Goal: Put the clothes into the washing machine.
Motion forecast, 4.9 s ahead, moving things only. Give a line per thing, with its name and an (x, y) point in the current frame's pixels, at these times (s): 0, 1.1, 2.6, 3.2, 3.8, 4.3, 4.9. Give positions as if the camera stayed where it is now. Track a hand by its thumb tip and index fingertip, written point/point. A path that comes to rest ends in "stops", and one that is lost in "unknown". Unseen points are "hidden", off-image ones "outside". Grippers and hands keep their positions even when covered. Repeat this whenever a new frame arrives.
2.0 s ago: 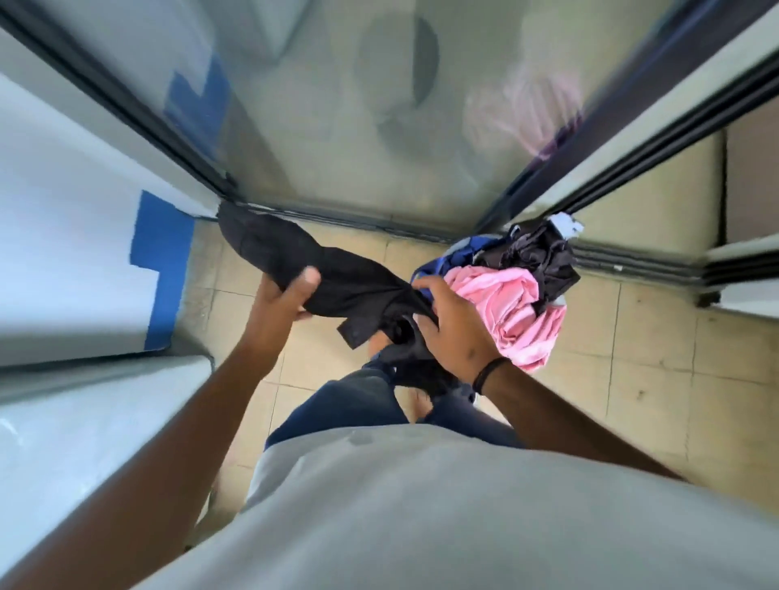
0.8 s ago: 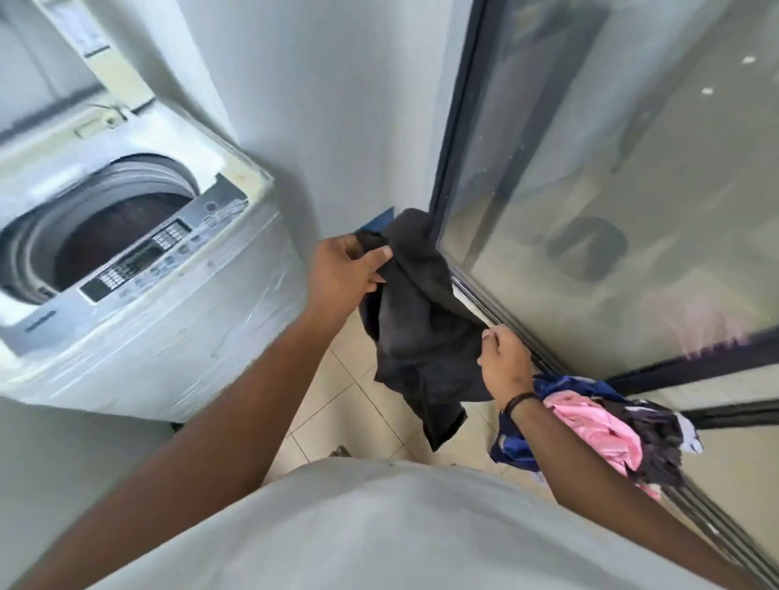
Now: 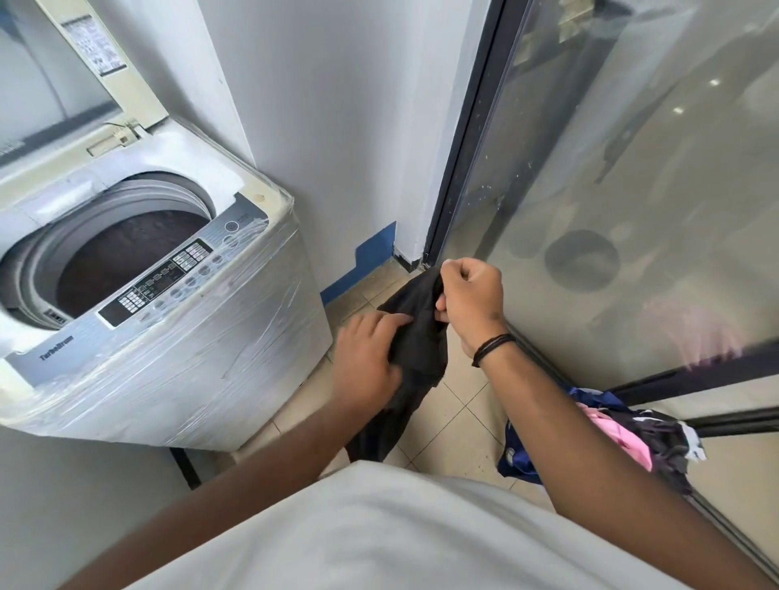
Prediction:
black shirt: (414, 353) (311, 300) (185, 191) (245, 227) (165, 237) (160, 276) (143, 268)
left hand: (406, 348)/(406, 314) (274, 135)/(305, 114) (69, 126)/(38, 141) (173, 238)/(167, 247) (25, 194)/(12, 193) (107, 249)/(93, 273) (38, 249)/(39, 260)
right hand: (450, 267)/(440, 283) (350, 331)/(357, 327) (274, 222)/(274, 211) (169, 148)/(155, 115) (178, 221)/(193, 215) (155, 214)/(164, 222) (127, 193)/(128, 167)

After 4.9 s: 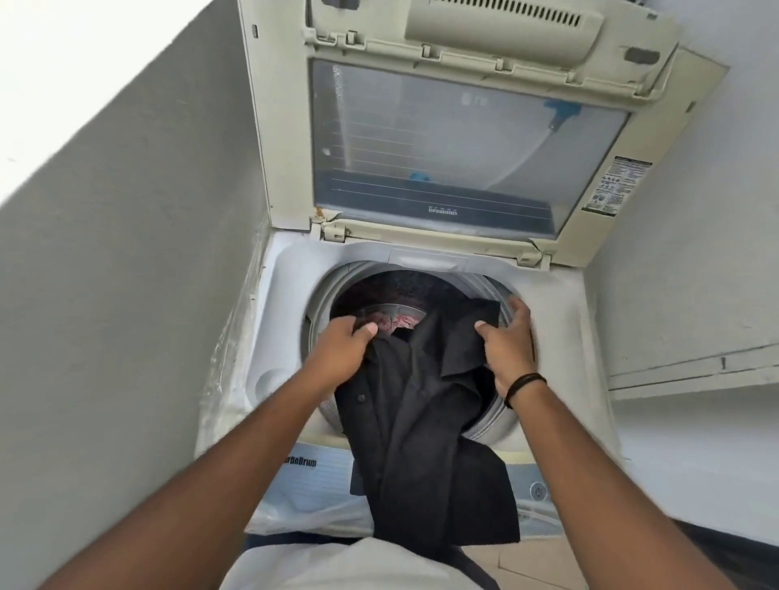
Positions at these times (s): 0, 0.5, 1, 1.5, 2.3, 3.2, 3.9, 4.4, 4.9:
black shirt: (420, 420) (400, 402) (413, 406) (430, 376) (407, 377) (392, 375) (392, 375) hidden hidden
left hand: (373, 324)/(364, 345) (401, 324)/(387, 279) (361, 336)/(378, 320) (429, 389)/(411, 388) (377, 424)/(365, 415) (391, 395)/(389, 361) (549, 506)/(551, 524) outside outside
right hand: (478, 322)/(502, 294) (417, 357)/(410, 396) (426, 326)/(431, 333) (461, 278)/(461, 284) (445, 418)/(450, 421) (412, 397)/(413, 392) outside outside outside

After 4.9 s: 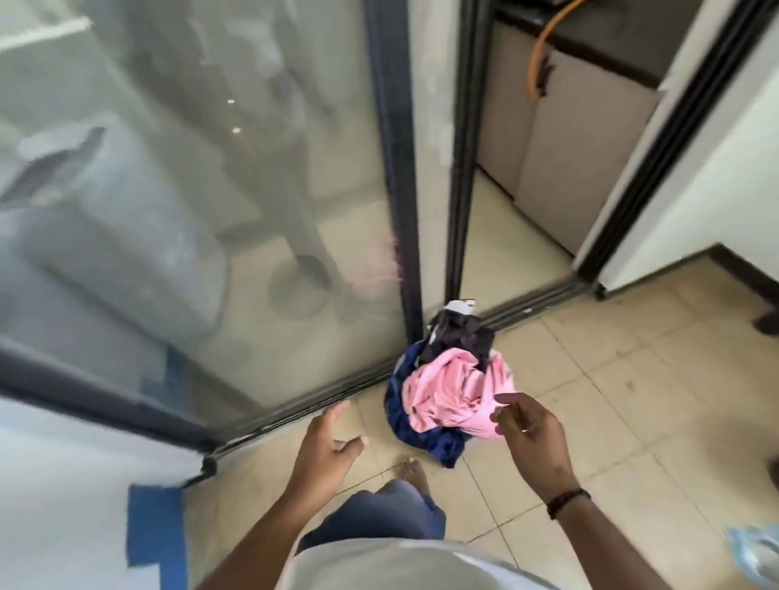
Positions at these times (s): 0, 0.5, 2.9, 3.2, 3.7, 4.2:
pink curtain with eyelets: (453, 392) (453, 392) (456, 392) (477, 409) (463, 412) (517, 417)
left hand: (361, 440)/(350, 402) (464, 371)/(462, 362) (497, 408)/(485, 423) (534, 438)/(524, 436) (456, 392)/(430, 392) (504, 412)/(505, 418)
right hand: (499, 415)/(492, 404) (512, 350)/(502, 330) (451, 362)/(457, 364) (454, 402)/(457, 398) (476, 430)/(494, 426) (482, 378)/(490, 381)

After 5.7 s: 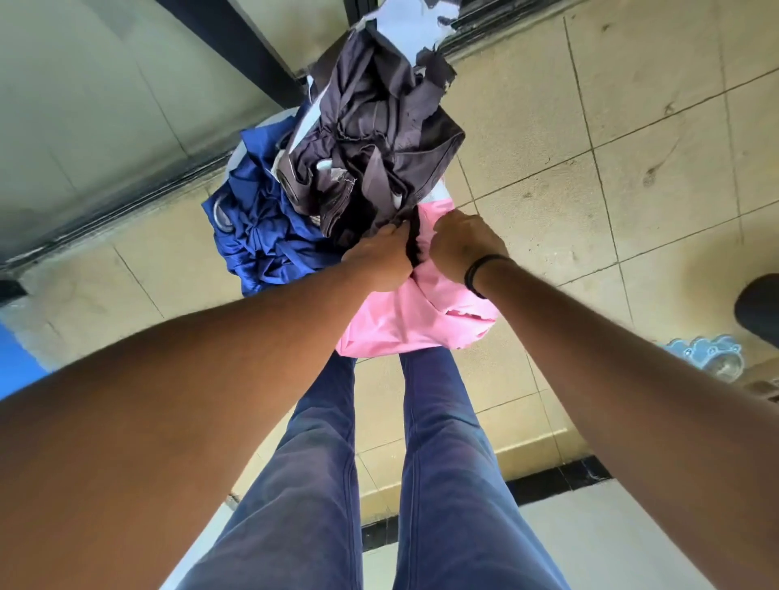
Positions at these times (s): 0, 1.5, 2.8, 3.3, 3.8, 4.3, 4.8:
pink curtain with eyelets: (420, 310) (431, 320) (389, 374) outside outside hidden outside
left hand: (397, 260)/(404, 225) (393, 258)/(398, 226) (335, 381)/(324, 392) unknown
right hand: (440, 234)/(442, 226) (428, 370)/(433, 369) (293, 527)/(255, 480) (340, 539)/(335, 392) outside unknown

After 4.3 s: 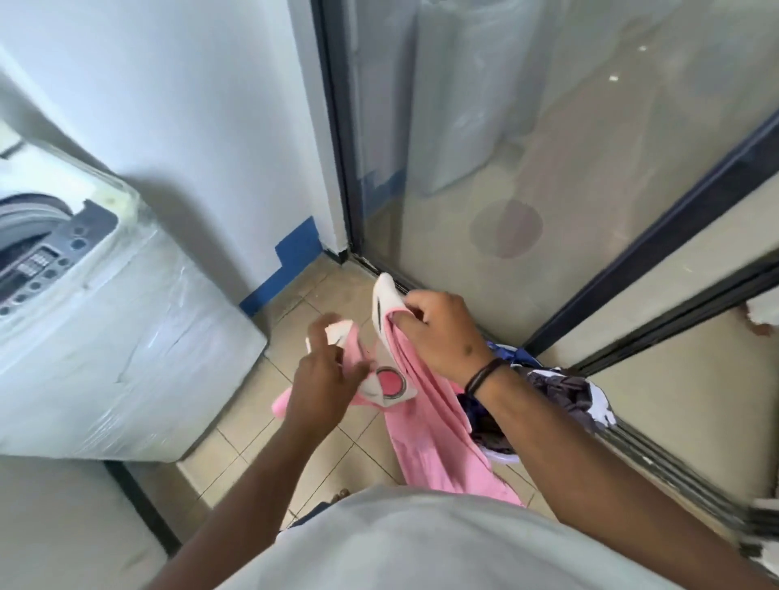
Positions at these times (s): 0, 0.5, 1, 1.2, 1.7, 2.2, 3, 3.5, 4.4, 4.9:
pink curtain with eyelets: (420, 414) (323, 437) (274, 424) (277, 417) (278, 409) (267, 374) (232, 373) (213, 332) (89, 218) outside
left hand: (371, 358)/(343, 321) (301, 328)/(262, 305) (100, 325)/(22, 283) (155, 348)/(128, 295) (251, 312)/(250, 332) (158, 279)/(161, 279) (233, 298)/(225, 305) (104, 240)/(117, 246) (72, 183)/(74, 191) outside
right hand: (391, 303)/(421, 328) (361, 412)/(353, 366) (381, 399)/(394, 414) (346, 371)/(366, 383) (311, 336)/(302, 314) (361, 394)/(353, 404) (157, 242)/(128, 183) (310, 367)/(311, 380) (82, 230)/(135, 174) (116, 224)/(113, 231)

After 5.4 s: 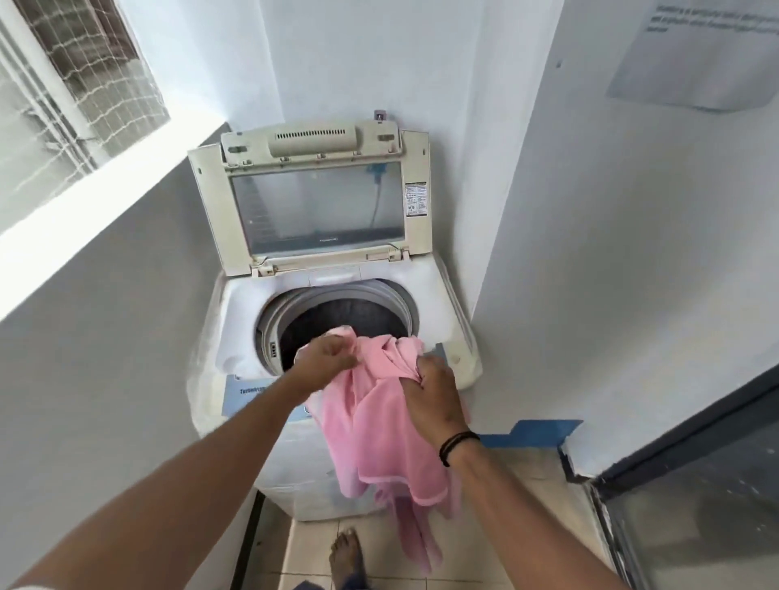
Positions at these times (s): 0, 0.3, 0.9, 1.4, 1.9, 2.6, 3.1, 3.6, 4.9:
pink curtain with eyelets: (377, 420) (371, 369) (341, 358) (344, 377) (335, 352) (335, 319) (337, 356) (338, 325) (337, 357)
left hand: (365, 358)/(360, 354) (334, 377)/(337, 358) (314, 285)/(316, 283) (306, 350)/(296, 369) (310, 305)/(294, 293) (273, 272)/(279, 259) (312, 367)/(321, 354) (305, 328)/(311, 324) (333, 342)/(328, 341)
right hand: (409, 377)/(414, 381) (388, 275)/(386, 269) (381, 363)/(395, 333) (392, 332)/(379, 319) (373, 306)/(401, 292) (390, 250)/(383, 244) (363, 367)/(353, 367) (364, 304)/(359, 310) (358, 331)/(354, 328)

